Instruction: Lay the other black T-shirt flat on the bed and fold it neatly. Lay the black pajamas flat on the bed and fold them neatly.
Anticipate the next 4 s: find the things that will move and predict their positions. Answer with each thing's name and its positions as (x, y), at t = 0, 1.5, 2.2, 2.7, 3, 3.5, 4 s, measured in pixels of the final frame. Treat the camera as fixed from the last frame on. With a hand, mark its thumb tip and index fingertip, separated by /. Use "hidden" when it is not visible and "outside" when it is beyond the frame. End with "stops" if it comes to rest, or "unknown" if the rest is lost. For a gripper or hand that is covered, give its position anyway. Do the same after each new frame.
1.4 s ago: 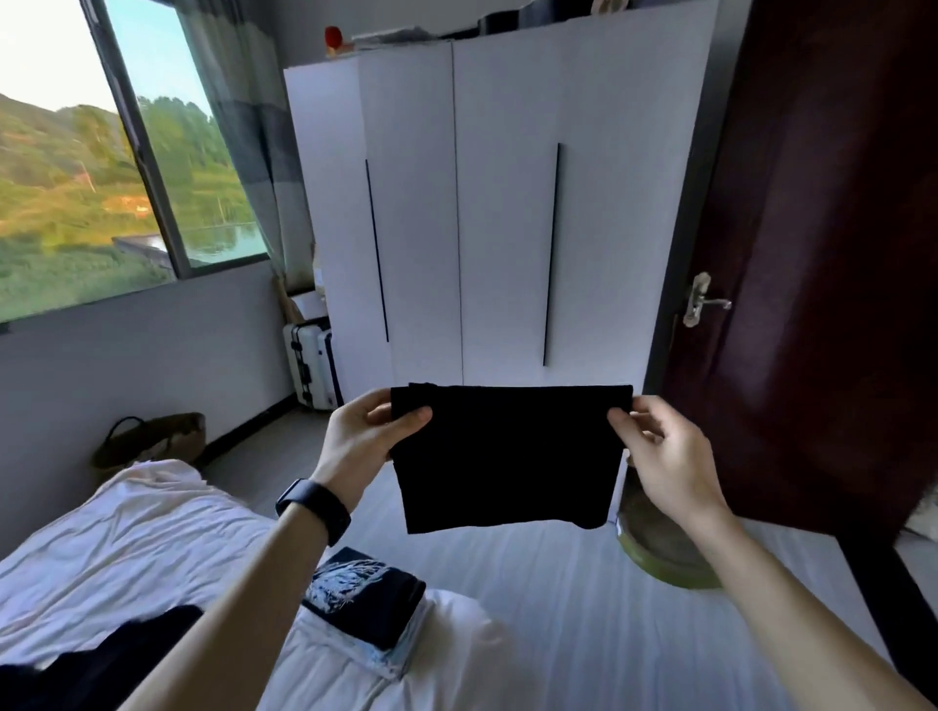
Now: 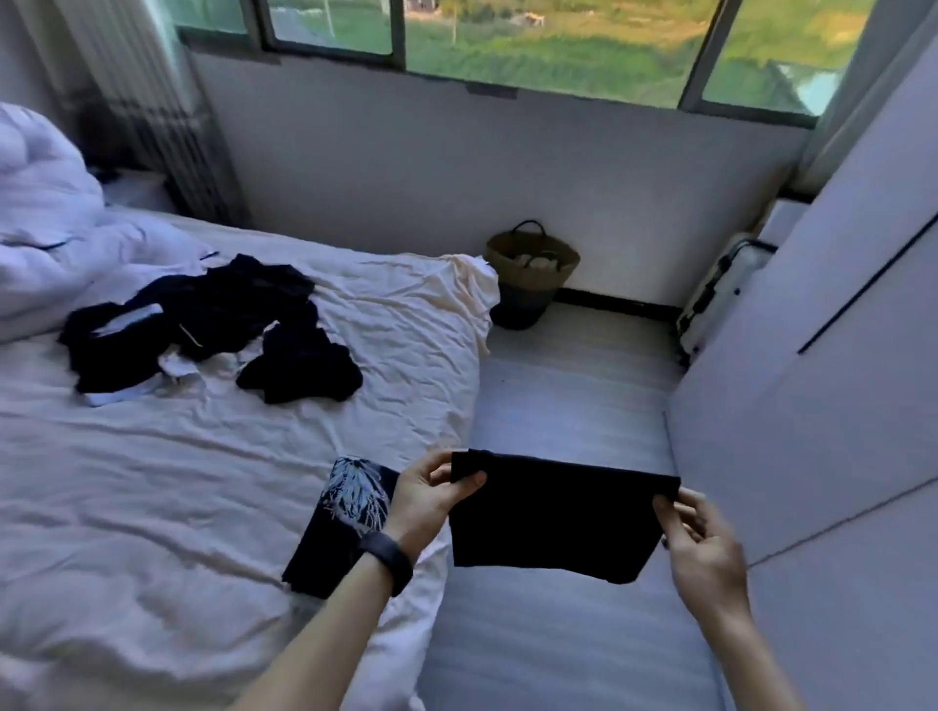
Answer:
folded black T-shirt: (557, 516) (348, 519) (355, 522) (352, 514) stops
left hand: (480, 482)/(477, 466) (292, 558)/(296, 577) (343, 560)/(309, 584) (361, 519)/(321, 520) (367, 533)/(321, 531) (357, 523)/(316, 523) (239, 446)/(214, 446)
right hand: (658, 498)/(655, 493) (341, 464)/(353, 459) (392, 469)/(394, 468) (347, 490)/(330, 474) (347, 501)/(330, 486) (345, 495)/(328, 482) (284, 381)/(262, 380)

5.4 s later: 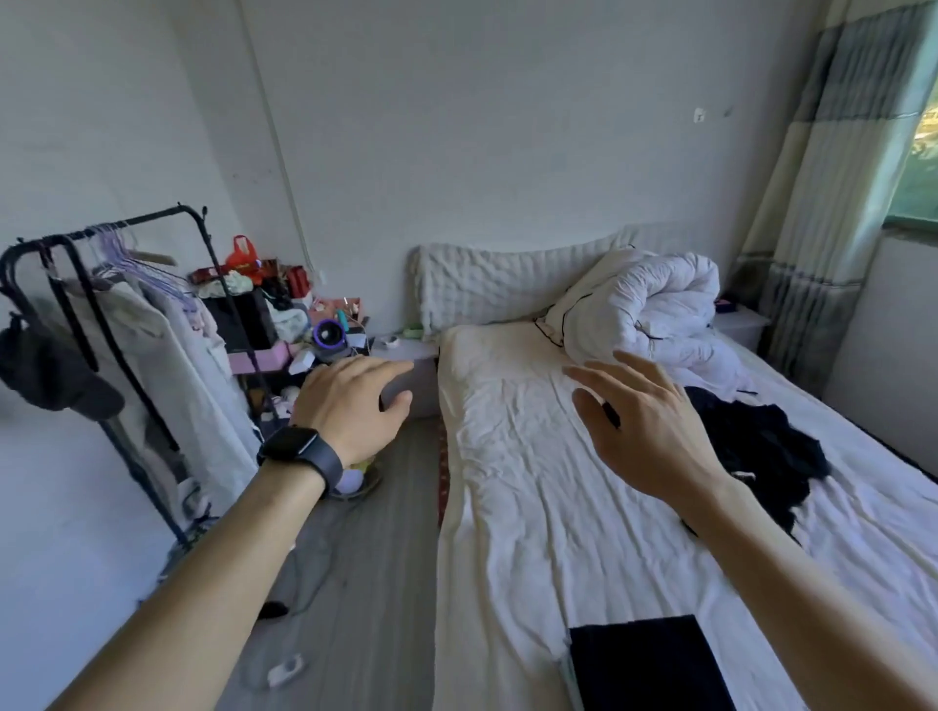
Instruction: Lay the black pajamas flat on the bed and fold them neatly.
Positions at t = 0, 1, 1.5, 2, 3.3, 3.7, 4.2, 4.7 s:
black pajama shirt with white piping: (762, 440) (762, 440) (762, 440) (762, 440) (762, 440) (734, 445) (655, 357) (570, 335)
left hand: (408, 390)/(408, 366) (422, 359)/(437, 349) (487, 323)/(501, 319) (520, 318)/(535, 316) (672, 438)/(696, 436) (689, 427)/(694, 430) (648, 285)/(649, 286) (558, 242)/(552, 237)
right hand: (583, 392)/(569, 371) (486, 396)/(502, 394) (517, 336)/(532, 336) (527, 323)/(544, 326) (619, 477)/(639, 487) (621, 479)/(638, 489) (615, 334)/(647, 347) (571, 258)/(566, 264)

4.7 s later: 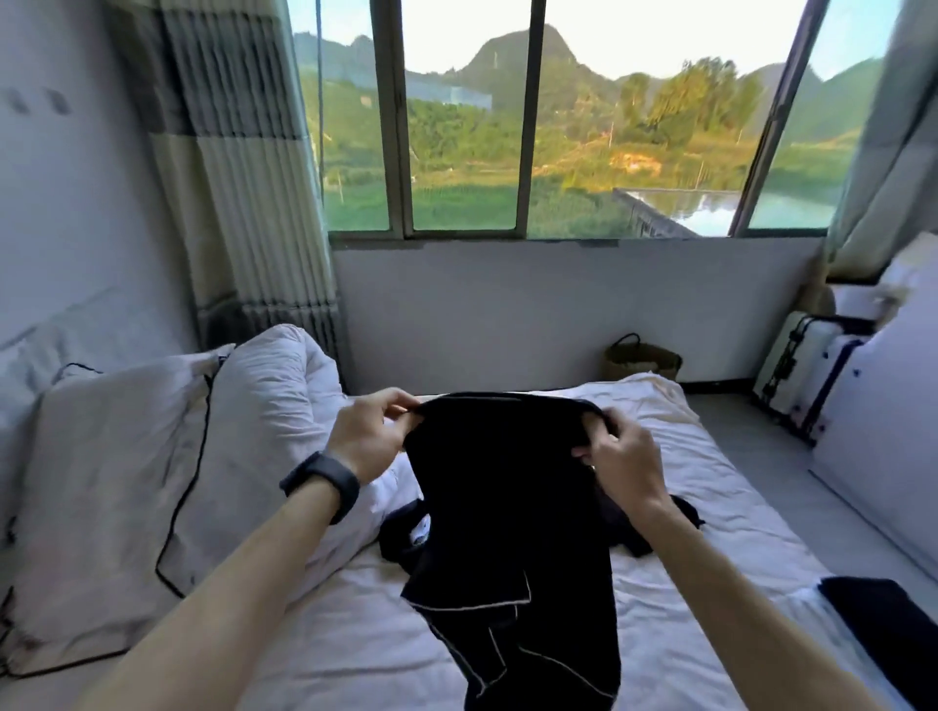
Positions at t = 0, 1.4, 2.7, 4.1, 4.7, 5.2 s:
black pajama shirt with white piping: (516, 542) (648, 666) (506, 695) outside outside outside
left hand: (418, 415)/(425, 412) (708, 435)/(730, 428) (441, 569)/(412, 596) (463, 613)/(487, 677) (464, 642)/(498, 665) outside
right hand: (585, 413)/(578, 433) (701, 458)/(696, 441) (657, 586)/(665, 603) (716, 583)/(729, 624) (743, 669)/(739, 681) outside

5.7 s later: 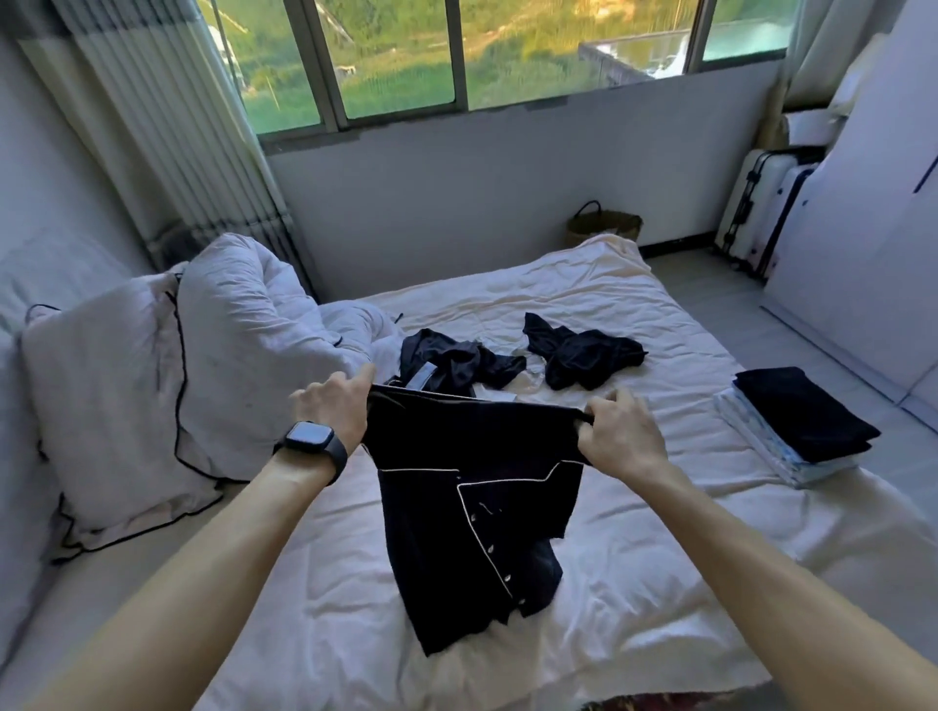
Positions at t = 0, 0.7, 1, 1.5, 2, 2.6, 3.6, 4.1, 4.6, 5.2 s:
black pajama shirt with white piping: (472, 506) (463, 414) (456, 453) (457, 515) (524, 502) (492, 485) (395, 504) (420, 550) outside (447, 563)
left hand: (351, 394)/(361, 377) (339, 292)/(345, 324) (355, 353)/(353, 375) (342, 426)/(336, 448) (503, 498)/(499, 475) (380, 405)/(382, 432) (275, 470)/(239, 475) (195, 425)/(191, 447) (179, 628)/(110, 673) (280, 440)/(237, 459)
right hand: (582, 420)/(588, 419) (569, 293)/(562, 312) (550, 315)/(574, 369) (549, 368)/(556, 385) (530, 361)/(537, 370) (623, 341)/(629, 351) (545, 405)/(566, 413) (585, 358)/(608, 365) (676, 476)/(724, 486) (528, 377)/(560, 373)

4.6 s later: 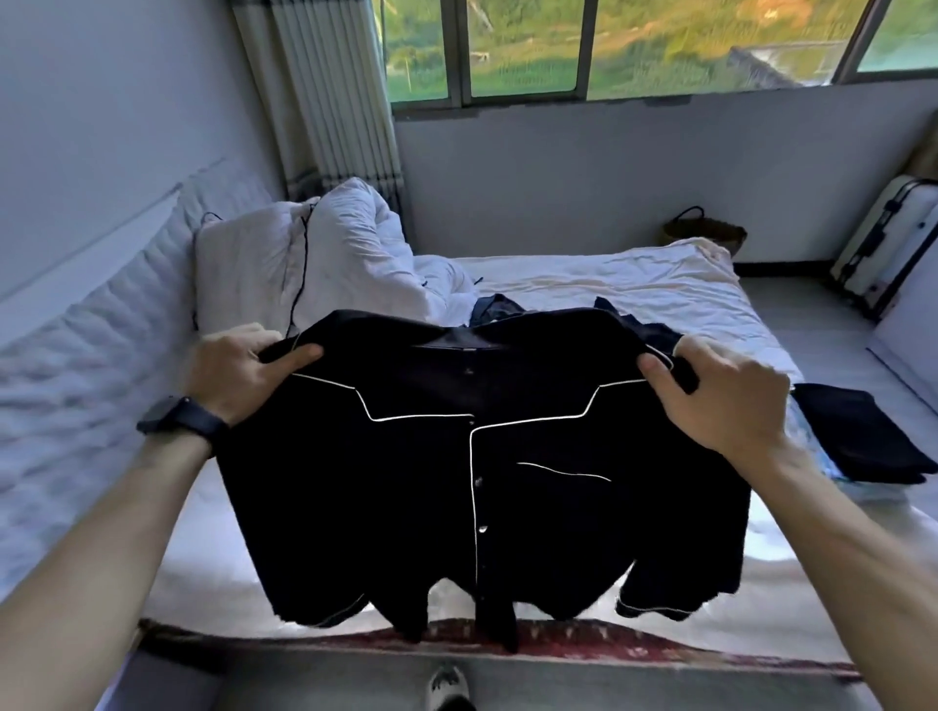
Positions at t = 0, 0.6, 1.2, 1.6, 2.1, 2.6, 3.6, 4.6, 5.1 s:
black pajama shirt with white piping: (481, 469) (475, 437) (476, 440) (478, 460) (482, 475) (485, 487) (481, 505) (478, 492) (495, 458)
left hand: (318, 346)/(272, 374) (375, 309)/(342, 320) (433, 365)/(426, 354) (429, 514)/(396, 519) (382, 581)/(371, 584) (392, 597)/(383, 613) (350, 647)/(346, 646) (486, 522)/(480, 506) (578, 445)/(575, 427)
right hand: (650, 353)/(689, 374) (570, 308)/(599, 314) (522, 371)/(533, 359) (537, 526)/(564, 527) (595, 581)/(600, 590) (572, 593)/(578, 607) (618, 650)/(613, 652) (539, 506)/(556, 494) (662, 476)/(663, 472)

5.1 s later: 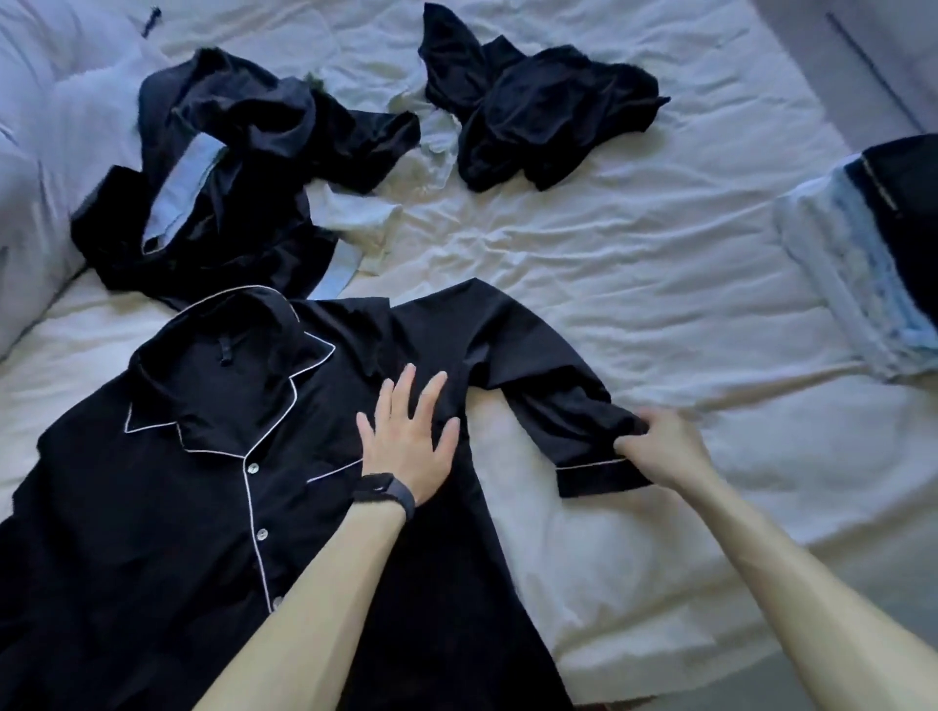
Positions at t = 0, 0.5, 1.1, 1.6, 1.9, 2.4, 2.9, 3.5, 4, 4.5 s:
black pajama shirt with white piping: (278, 535) (324, 477) (407, 409) (518, 392) (528, 383) (481, 338) (426, 451) (287, 577) (293, 540) (308, 562)
left hand: (452, 422)/(438, 377) (454, 381)/(427, 348) (559, 288)/(547, 282) (743, 257)/(748, 250) (738, 244)/(737, 239) (785, 250)/(773, 258) (662, 187)/(630, 203) outside (367, 343)/(347, 321) (336, 369)/(339, 353)
right hand: (626, 446)/(627, 442) (779, 374)/(763, 326) (765, 303)/(769, 305) (756, 308)/(758, 308) (765, 306)/(773, 323) (780, 316)/(776, 324) (719, 280)/(682, 297) outside (454, 418)/(435, 440) (423, 454)/(423, 473)

